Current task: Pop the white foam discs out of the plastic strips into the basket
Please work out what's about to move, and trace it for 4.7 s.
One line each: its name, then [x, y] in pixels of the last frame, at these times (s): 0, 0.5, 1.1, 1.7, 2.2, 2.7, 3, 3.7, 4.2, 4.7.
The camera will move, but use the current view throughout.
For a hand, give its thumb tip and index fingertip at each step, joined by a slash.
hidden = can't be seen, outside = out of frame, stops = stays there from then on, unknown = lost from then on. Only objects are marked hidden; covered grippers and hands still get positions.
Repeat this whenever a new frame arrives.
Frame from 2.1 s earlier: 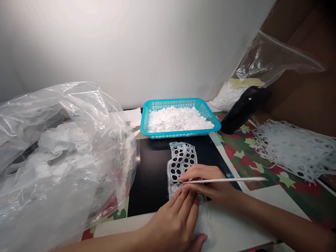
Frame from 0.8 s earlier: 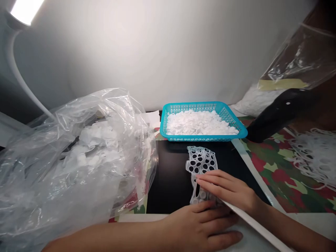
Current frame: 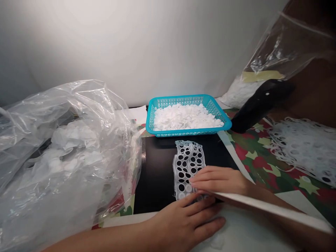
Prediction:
long white craft knife: [262, 205] [242, 205] [248, 217] [229, 180] [244, 207] [247, 206] [236, 187] [241, 213] [243, 177] [236, 158]
left hand: [208, 251]/[223, 221] outside/[223, 220] outside/[224, 220] outside/[224, 221] outside/[224, 221] outside/[223, 219] outside/[224, 220] outside/[223, 219] outside/[223, 220] outside/[223, 221]
right hand: [207, 191]/[194, 185] [204, 207]/[191, 201] [200, 199]/[186, 194] [200, 196]/[190, 195] [198, 198]/[187, 194] [198, 190]/[187, 185] [199, 195]/[190, 192] [196, 192]/[185, 189] [201, 169]/[192, 169] [202, 158]/[197, 158]

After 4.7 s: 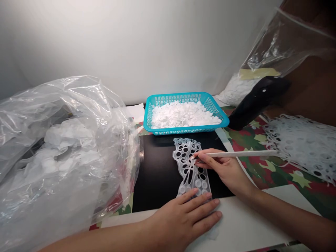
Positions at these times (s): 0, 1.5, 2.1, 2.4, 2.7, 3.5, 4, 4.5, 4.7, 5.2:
long white craft knife: [234, 154] [255, 153] [258, 141] [264, 159] [237, 173] [234, 177] [238, 187] [238, 182] [238, 186] [236, 196]
left hand: [204, 250]/[221, 216] [208, 249]/[222, 222] [207, 237]/[220, 224] [208, 240]/[220, 224] [208, 240]/[220, 224] [206, 234]/[218, 224] [206, 235]/[219, 221] [206, 233]/[216, 221] [205, 232]/[214, 221] [208, 235]/[215, 226]
right hand: [200, 155]/[196, 155] [211, 149]/[204, 147] [220, 128]/[215, 125] [215, 147]/[209, 143] [200, 178]/[192, 178] [195, 181]/[198, 186] [196, 184]/[197, 192] [198, 183]/[201, 190] [197, 180]/[199, 188] [195, 178]/[188, 184]

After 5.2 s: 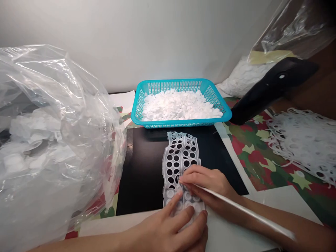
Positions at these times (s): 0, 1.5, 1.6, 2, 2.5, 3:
long white craft knife: [234, 204] [222, 175] [222, 175] [222, 175] [227, 168] [224, 179]
left hand: [198, 241]/[207, 231] [160, 184]/[162, 187] [160, 185]/[161, 188] [157, 186]/[156, 190] [166, 202]/[174, 198] [169, 215]/[177, 199]
right hand: [188, 181]/[180, 187] [183, 177]/[184, 185] [183, 177]/[184, 185] [184, 178]/[185, 184] [187, 175]/[189, 180] [183, 180]/[181, 183]

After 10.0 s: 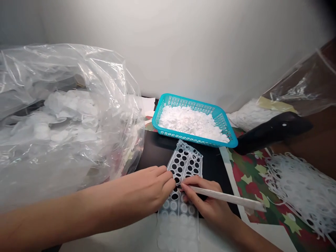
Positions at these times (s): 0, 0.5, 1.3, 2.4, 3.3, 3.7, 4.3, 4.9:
long white craft knife: [222, 197] [220, 193] [217, 191] [249, 206] [261, 221] [259, 215] [254, 209] [234, 190]
small white foam disc: hidden hidden [153, 139] [204, 160] [217, 184] [205, 181] hidden hidden
left hand: [155, 192]/[162, 197] [141, 194]/[139, 215] [150, 175]/[151, 172] [178, 156]/[199, 158] [183, 186]/[206, 184] [189, 189]/[198, 183] [160, 141]/[164, 122] [180, 215]/[184, 177]
right hand: [184, 187]/[182, 192] [184, 186]/[182, 192] [183, 185]/[181, 191] [204, 185]/[201, 187] [210, 191]/[207, 180] [208, 190]/[208, 176] [206, 186]/[204, 177] [197, 189]/[192, 190]

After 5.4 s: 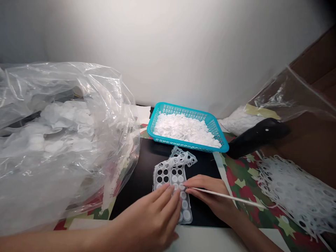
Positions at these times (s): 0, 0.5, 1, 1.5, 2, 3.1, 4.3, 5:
long white craft knife: [225, 197] [217, 206] [216, 209] [215, 205] [215, 200] [220, 206] [226, 193] [221, 215]
left hand: [179, 225]/[183, 198] [182, 244]/[182, 204] [183, 240]/[183, 204] [182, 243]/[183, 206] [182, 242]/[183, 205] [179, 240]/[183, 206] stops
right hand: [190, 191]/[184, 187] [185, 194]/[177, 190] [185, 194]/[177, 189] [186, 181]/[179, 177] [190, 175]/[184, 172] [187, 182]/[178, 178] [192, 189]/[184, 187] [188, 192]/[180, 186]

